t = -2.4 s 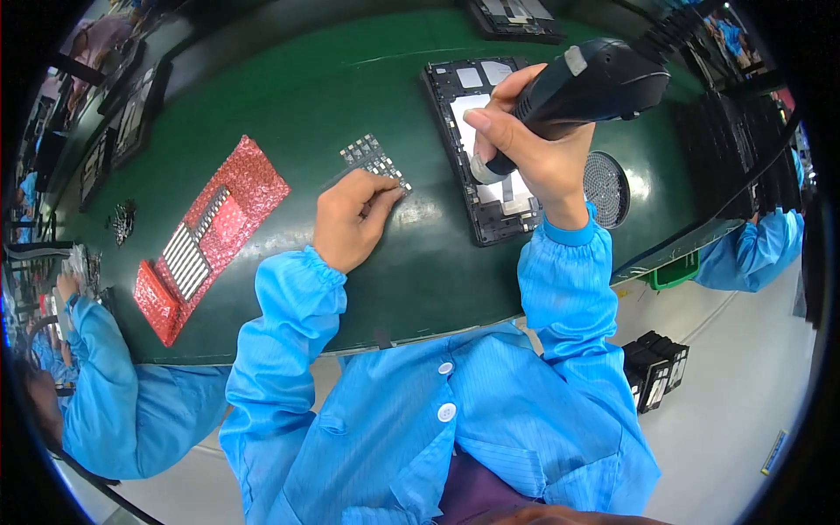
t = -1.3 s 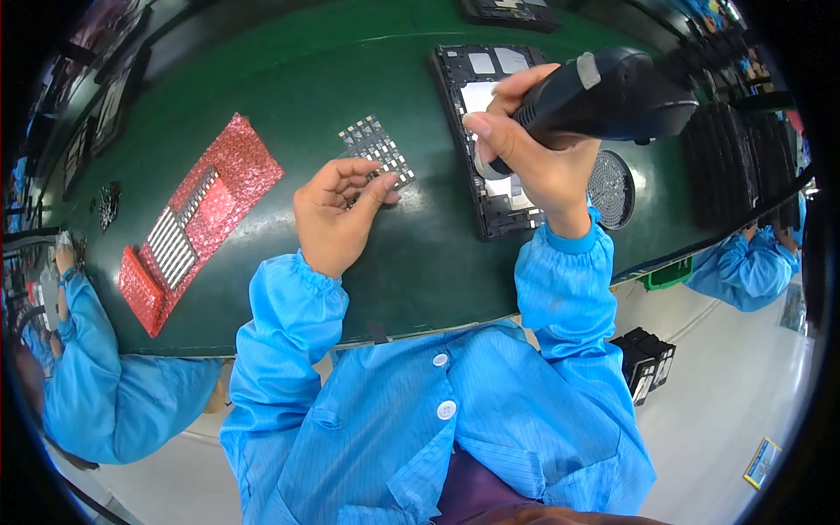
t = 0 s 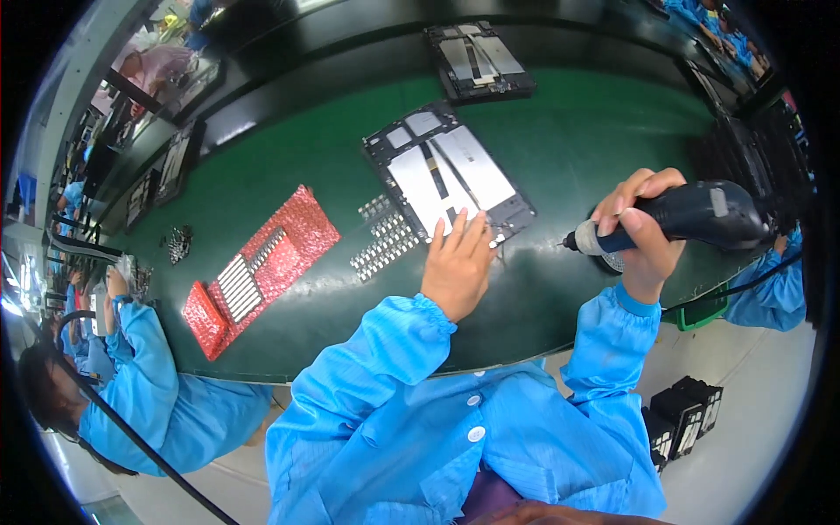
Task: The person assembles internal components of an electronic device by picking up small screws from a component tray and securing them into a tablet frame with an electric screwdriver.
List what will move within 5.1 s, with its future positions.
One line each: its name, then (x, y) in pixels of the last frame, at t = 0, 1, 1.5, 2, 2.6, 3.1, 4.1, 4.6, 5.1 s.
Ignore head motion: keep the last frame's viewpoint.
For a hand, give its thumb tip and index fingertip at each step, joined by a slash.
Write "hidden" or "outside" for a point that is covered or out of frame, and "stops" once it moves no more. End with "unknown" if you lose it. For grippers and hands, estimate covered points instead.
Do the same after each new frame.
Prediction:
black electric screwdriver: (676, 217) (593, 174) (579, 181) (566, 183) (541, 169) (651, 173) (678, 187) (662, 176) (671, 180)
black tablet frame with silver panel: (446, 177) (360, 79) stops
black tablet frame with silver panel: (479, 62) (479, 62) (479, 62) (479, 62) (448, 57) (512, 207) (496, 226) stops
panel of small circuit boards: (386, 247) (386, 247) (386, 247) (386, 247) (386, 247) (386, 247) (398, 260) (417, 249) (439, 233)
left hand: (489, 253)/(487, 227) (408, 229)/(433, 213) (360, 241)/(376, 233) (394, 170)/(405, 148) (404, 101)/(411, 78) (477, 308)/(495, 264) (376, 262)/(365, 237) (375, 253)/(372, 250) (473, 227)/(469, 225)
right hand: (627, 215)/(647, 186) (531, 195)/(547, 169) (522, 203)/(534, 181) (529, 209)/(536, 177) (518, 196)/(531, 167) (602, 167)/(616, 148) (624, 172)/(643, 155) (608, 168)/(627, 154) (621, 167)/(635, 161)

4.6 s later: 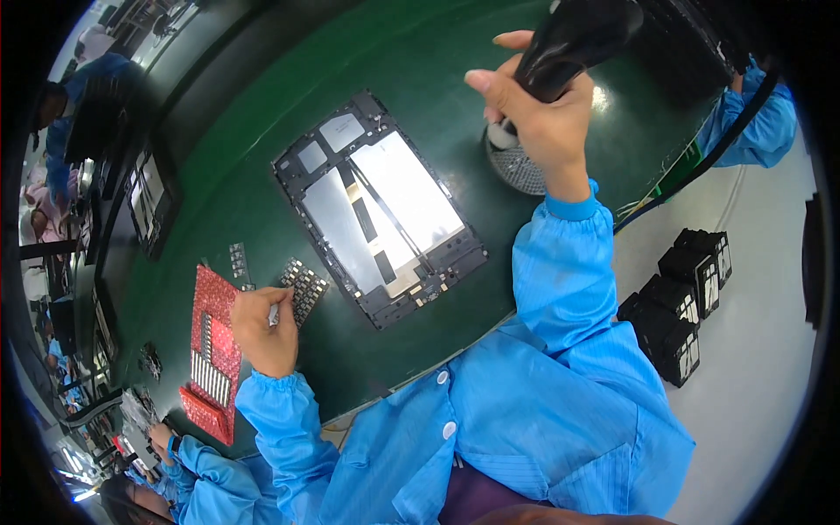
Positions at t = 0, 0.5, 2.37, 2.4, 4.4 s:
black electric screwdriver: (562, 55) (579, 55) (573, 64) (573, 64) (248, 108)
black tablet frame with silver panel: (378, 210) (378, 210) (378, 210) (378, 210) (370, 227)
left hand: (283, 295)/(277, 296) (352, 225)/(345, 229) (322, 213)/(315, 213) (323, 214)/(316, 213) (351, 239)/(332, 221)
right hand: (474, 79)/(497, 45) (492, 70)/(513, 50) (499, 74)/(517, 43) (500, 74)/(518, 42) (225, 192)/(228, 151)

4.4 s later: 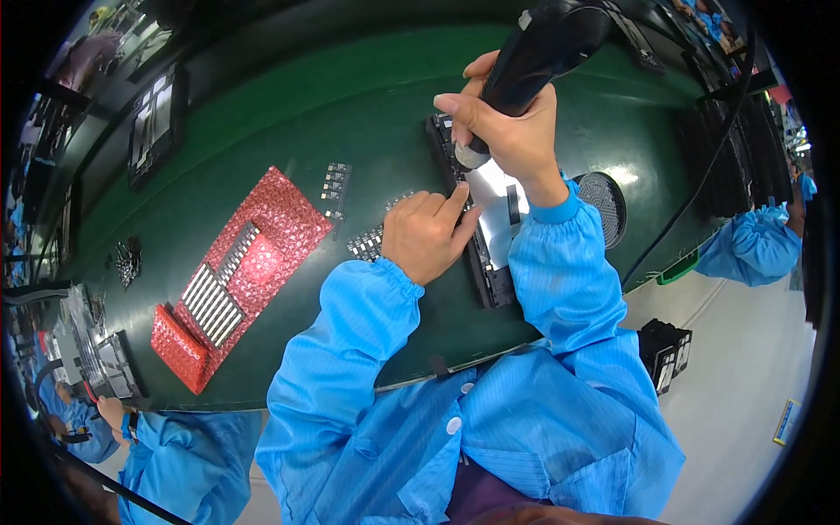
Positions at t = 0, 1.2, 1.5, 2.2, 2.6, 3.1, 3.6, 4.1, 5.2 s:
black electric screwdriver: (528, 66) (541, 72) (546, 72) (669, 146) (676, 153) (665, 146) (666, 147) (667, 147) (581, 76)
black tablet frame with silver panel: (496, 210) (487, 208) (487, 213) (520, 201) (509, 199) (503, 200) (501, 198) (502, 200) (515, 178)
left hand: (473, 213)/(463, 190) (467, 210)/(460, 190) (449, 190)/(442, 178) (502, 239)/(508, 227) (521, 281)/(519, 241) (497, 304)/(505, 271) (482, 308)/(493, 284) (482, 309)/(496, 284) (522, 277)/(536, 253)
right hand: (440, 105)/(462, 76) (461, 84)/(482, 67) (466, 87)/(485, 68) (628, 133)/(634, 80) (637, 137)/(648, 131) (620, 134)/(632, 129) (621, 133)/(634, 130) (620, 134)/(634, 131) (493, 99)/(514, 71)

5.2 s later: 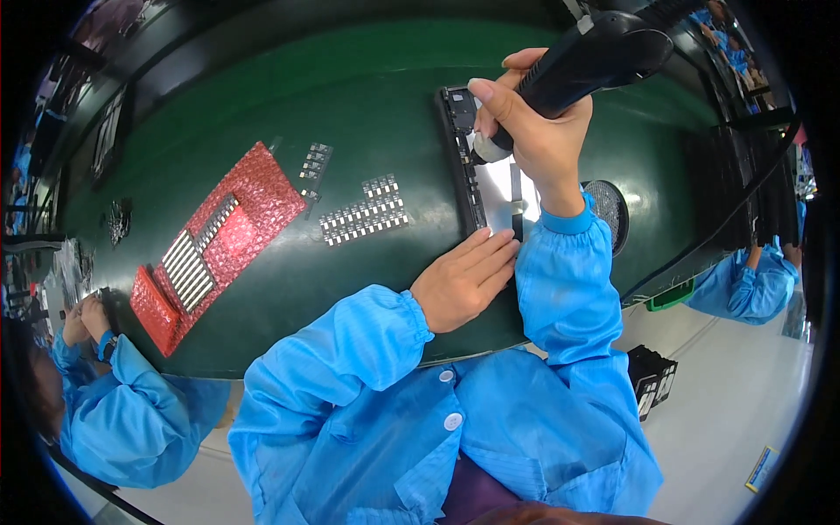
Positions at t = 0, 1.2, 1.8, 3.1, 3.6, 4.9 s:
black electric screwdriver: (575, 72) (542, 64) (537, 65) (675, 164) (572, 163) (627, 149)
black tablet frame with silver panel: (501, 177) (485, 168) (485, 168) outside (436, 13) (436, 13)
black tablet frame with silver panel: hidden hidden hidden (622, 19) (593, 24) (484, 204)
left hand: (497, 281)/(514, 257) (495, 335)/(507, 291) (529, 380)/(540, 340) (375, 68)/(379, 42) (494, 65)/(517, 47) (431, 289)/(422, 255)
right hand: (477, 89)/(503, 62) (450, 85)/(473, 60) (452, 90)/(473, 61) (614, 142)/(631, 130) (539, 168)/(556, 153) (577, 144)/(593, 132)

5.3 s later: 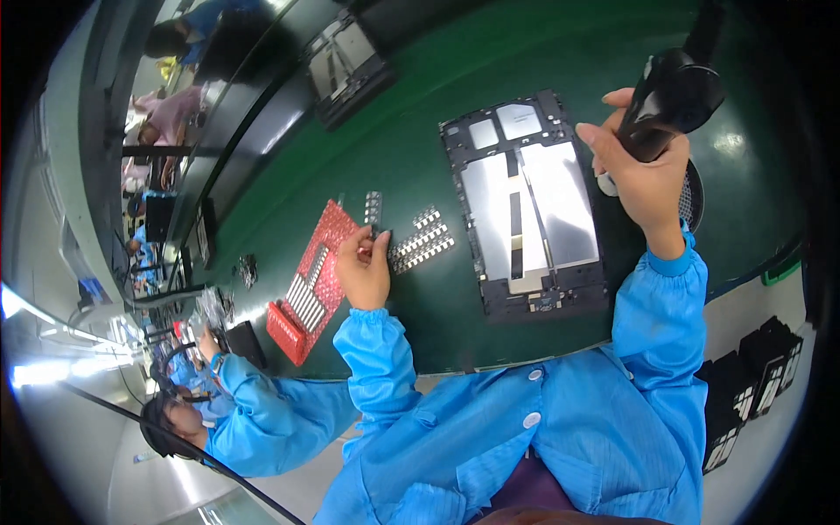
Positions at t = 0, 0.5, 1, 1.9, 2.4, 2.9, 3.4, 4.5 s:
black electric screwdriver: (663, 108) (658, 110) (653, 108) (752, 141) (747, 123) (735, 115) (744, 141) (740, 148)
left hand: (383, 236)/(369, 230) (380, 232)/(366, 232) (427, 232)/(408, 217) (490, 255)/(485, 259) (544, 276)/(546, 267) (482, 248)/(477, 241) (464, 215)/(461, 209) (491, 217)/(486, 195)
right hand: (584, 131)/(602, 102) (584, 129)/(603, 95) (586, 125)/(600, 95) (698, 113)/(718, 94) (682, 99)/(703, 84) (667, 95)/(686, 86) (693, 110)/(713, 88) (691, 116)/(713, 84)

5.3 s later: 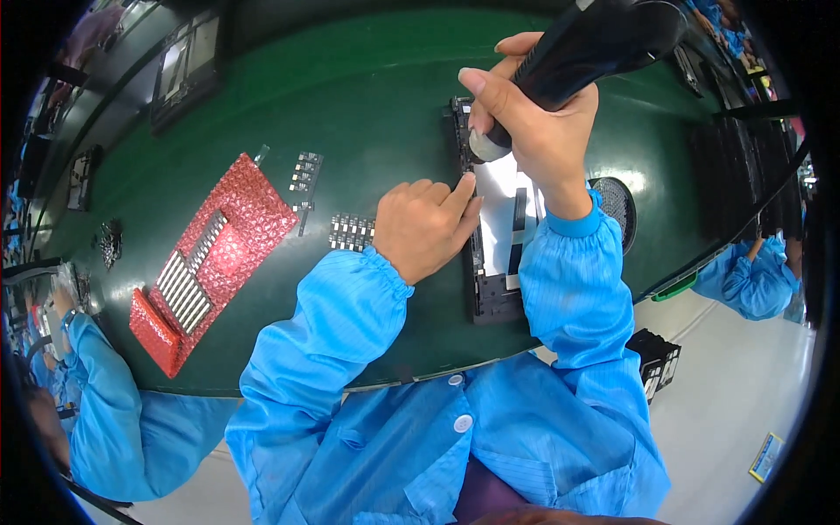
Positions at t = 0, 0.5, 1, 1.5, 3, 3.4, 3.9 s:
black electric screwdriver: (571, 63) (572, 66) (636, 97) (706, 191) (696, 171) (695, 173) (686, 196)
black tablet frame with silver panel: (505, 210) (507, 212) (510, 211) (508, 201) (495, 188) (498, 190) (505, 195)
left hand: (473, 204)/(470, 183) (476, 206)/(473, 183) (470, 204)/(471, 184) (506, 323)/(531, 281) (498, 297)/(511, 275) (498, 297)/(513, 275) (492, 237)/(499, 223)
right hand: (471, 78)/(497, 52) (457, 95)/(486, 67) (539, 84)/(566, 47) (671, 161)/(684, 161) (652, 143)/(665, 144) (653, 146)/(667, 145) (619, 178)/(651, 143)

